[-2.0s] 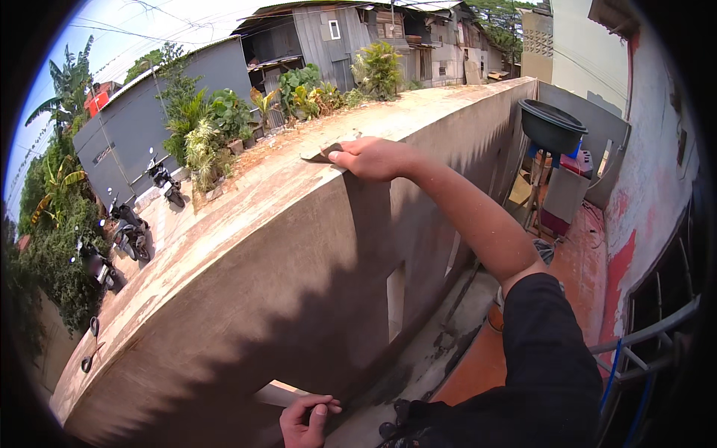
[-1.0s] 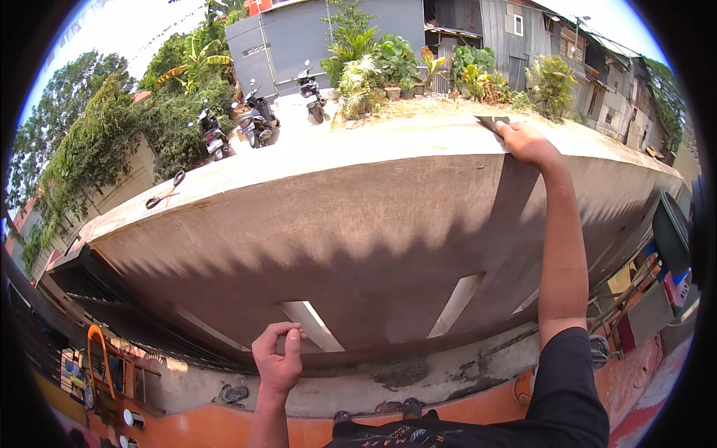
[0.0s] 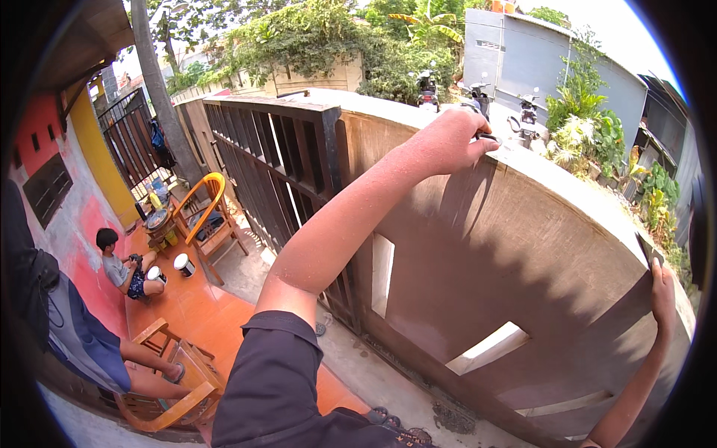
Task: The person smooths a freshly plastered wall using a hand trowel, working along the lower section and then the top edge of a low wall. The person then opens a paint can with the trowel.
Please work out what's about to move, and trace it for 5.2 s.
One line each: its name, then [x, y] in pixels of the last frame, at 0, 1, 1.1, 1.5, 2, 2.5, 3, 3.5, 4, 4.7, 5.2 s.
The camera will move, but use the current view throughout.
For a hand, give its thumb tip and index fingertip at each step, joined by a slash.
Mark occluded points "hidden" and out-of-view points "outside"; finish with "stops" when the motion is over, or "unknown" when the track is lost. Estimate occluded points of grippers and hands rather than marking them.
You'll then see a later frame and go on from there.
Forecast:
dark sandpaper sheet: [650, 251] [545, 159] [481, 132] [522, 146] [457, 129] [648, 236] [630, 227] [642, 243] [656, 267] [663, 273] [648, 264]
black-handled scissors: [488, 138] [267, 98] [266, 97] [273, 96] [262, 98] stops
left hand: [491, 148]/[484, 135] [261, 100]/[258, 104] [260, 99]/[258, 102] [266, 97]/[264, 99] [255, 124]/[259, 116] [353, 242]/[357, 239] [441, 234]/[439, 239] [434, 224]/[432, 231] [432, 227]/[429, 230] [440, 227]/[436, 236] [437, 225]/[436, 233]
right hand: [662, 267]/[659, 277] [513, 144]/[524, 153] [477, 133]/[488, 142] [519, 150]/[524, 157] [477, 137]/[494, 156] [633, 225]/[631, 249] [649, 250]/[651, 264] [667, 268]/[665, 287] [653, 278]/[655, 274] [661, 276]/[658, 278] [655, 269]/[656, 263]

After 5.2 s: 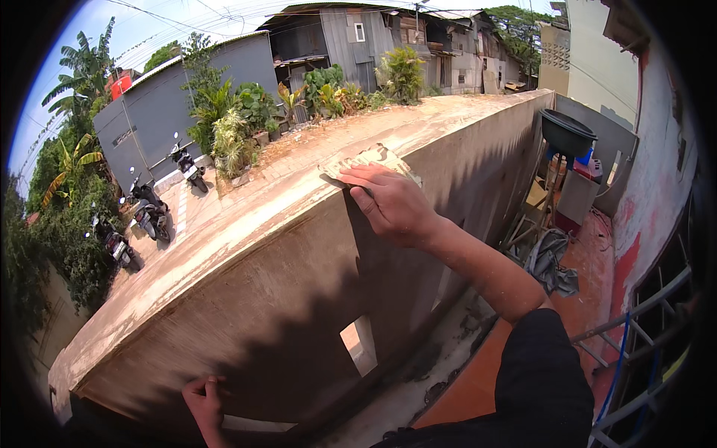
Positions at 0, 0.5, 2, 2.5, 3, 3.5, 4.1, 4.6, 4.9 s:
dark sandpaper sheet: [367, 166] [417, 130] [108, 325] [124, 290] [288, 174] [422, 117] [386, 151] [461, 119] [446, 313]
left hand: [211, 377]/[219, 381] [210, 376]/[218, 380] [163, 398]/[172, 397] [164, 400]/[172, 397] [171, 405]/[179, 402] [296, 314]/[301, 310] [289, 317]/[297, 313] [291, 312]/[298, 310] [371, 340]/[350, 317]
right hand: [380, 160]/[375, 153] [395, 147]/[399, 154] [111, 328]/[143, 327] [130, 284]/[147, 262] [257, 189]/[269, 188] [407, 126]/[412, 135] [430, 136]/[435, 144] [461, 130]/[463, 131] [467, 299]/[448, 303]

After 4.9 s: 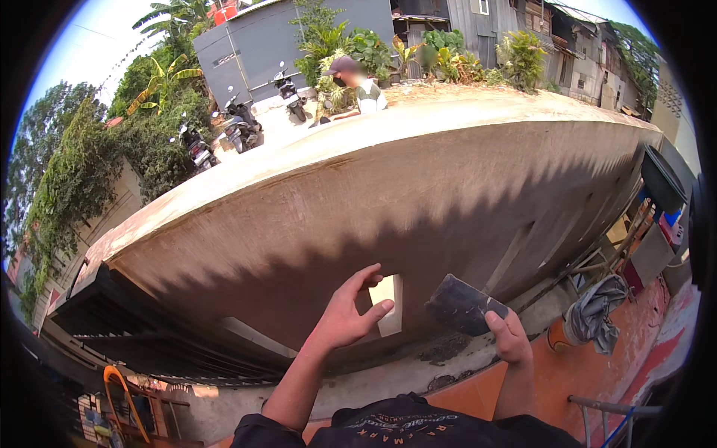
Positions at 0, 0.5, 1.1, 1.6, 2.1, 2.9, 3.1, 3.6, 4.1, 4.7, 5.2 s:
dark sandpaper sheet: [465, 305] [230, 350] [154, 197] [189, 189] [178, 194] [128, 210] [183, 198] [147, 197] [143, 205] [281, 150] [344, 128]
left hand: [382, 298]/[375, 269] [218, 362]/[234, 349] [151, 215]/[153, 212] [165, 203]/[167, 199] [154, 204]/[154, 208] [132, 220]/[130, 223] [159, 206]/[158, 205] [154, 200]/[154, 212] [165, 198]/[162, 213] [241, 167]/[231, 168] [307, 147]/[299, 148]
right hand: [491, 301]/[473, 296] [321, 337]/[309, 342] [301, 330]/[295, 327] [331, 181]/[334, 144] [332, 187]/[345, 151] [336, 189]/[351, 156] [336, 189]/[348, 157] [328, 191]/[331, 159] [416, 146]/[414, 111] [430, 146]/[432, 121] [437, 148]/[437, 123]

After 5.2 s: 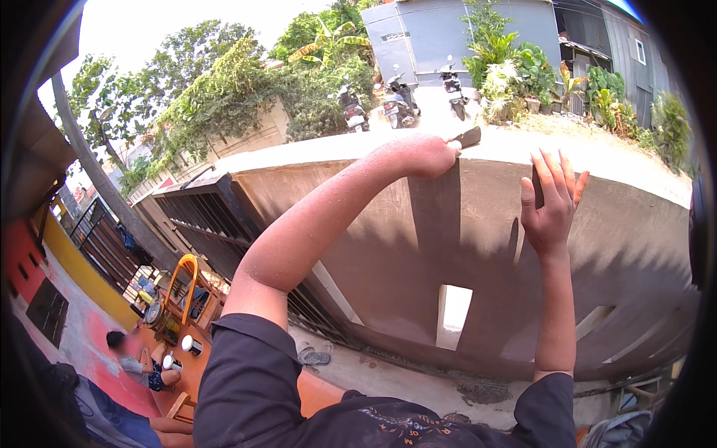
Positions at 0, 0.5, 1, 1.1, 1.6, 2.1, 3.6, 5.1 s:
dark sandpaper sheet: [466, 138] [527, 142] [523, 129] [410, 120] [422, 119] [504, 134] [537, 133] [372, 232]
left hand: [427, 144]/[424, 142] [490, 150]/[481, 145] [491, 132]/[477, 134] [442, 118]/[432, 126] [446, 129]/[436, 140] [494, 142]/[477, 139] [528, 142]/[507, 145] [297, 351]/[306, 345]
right hand: [535, 183]/[542, 158] [607, 195]/[618, 172] [636, 205]/[636, 183] [633, 209]/[632, 186] [637, 212]/[632, 188] [639, 211]/[634, 188] [642, 219]/[639, 194] [379, 242]/[374, 235]

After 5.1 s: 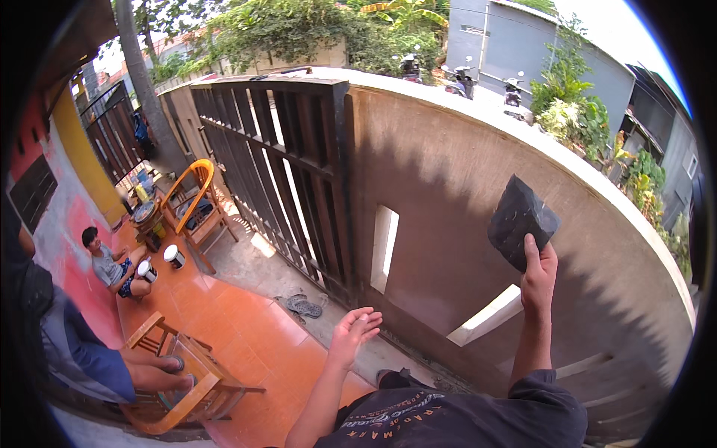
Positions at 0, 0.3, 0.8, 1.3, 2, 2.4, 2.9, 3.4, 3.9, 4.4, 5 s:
dark sandpaper sheet: [522, 222] [504, 123] [373, 73] [342, 68] [356, 69] [381, 70] [338, 64] [300, 74] [299, 66] [336, 38] [401, 75]
small clear plastic cup: hidden hidden hidden [279, 61] [283, 66] [285, 68] [278, 56] [266, 57] [266, 55] [274, 56] [261, 58]
left hand: [366, 314]/[373, 309] [350, 287]/[359, 286] [277, 181]/[284, 180] [274, 59]/[278, 57] [285, 69]/[287, 74] [283, 71]/[285, 78] [279, 67]/[281, 68] [264, 57]/[270, 52] [263, 55]/[270, 52] [270, 57]/[273, 55] [254, 63]/[265, 59]
right hand: [529, 234]/[520, 225] [507, 128]/[516, 130] [367, 77]/[384, 81] [345, 72]/[361, 75] [353, 75]/[370, 80] [365, 79]/[383, 85] [336, 69]/[352, 73] [300, 76]/[313, 79] [298, 70]/[310, 74] [329, 39]/[343, 41] [402, 75]/[420, 86]

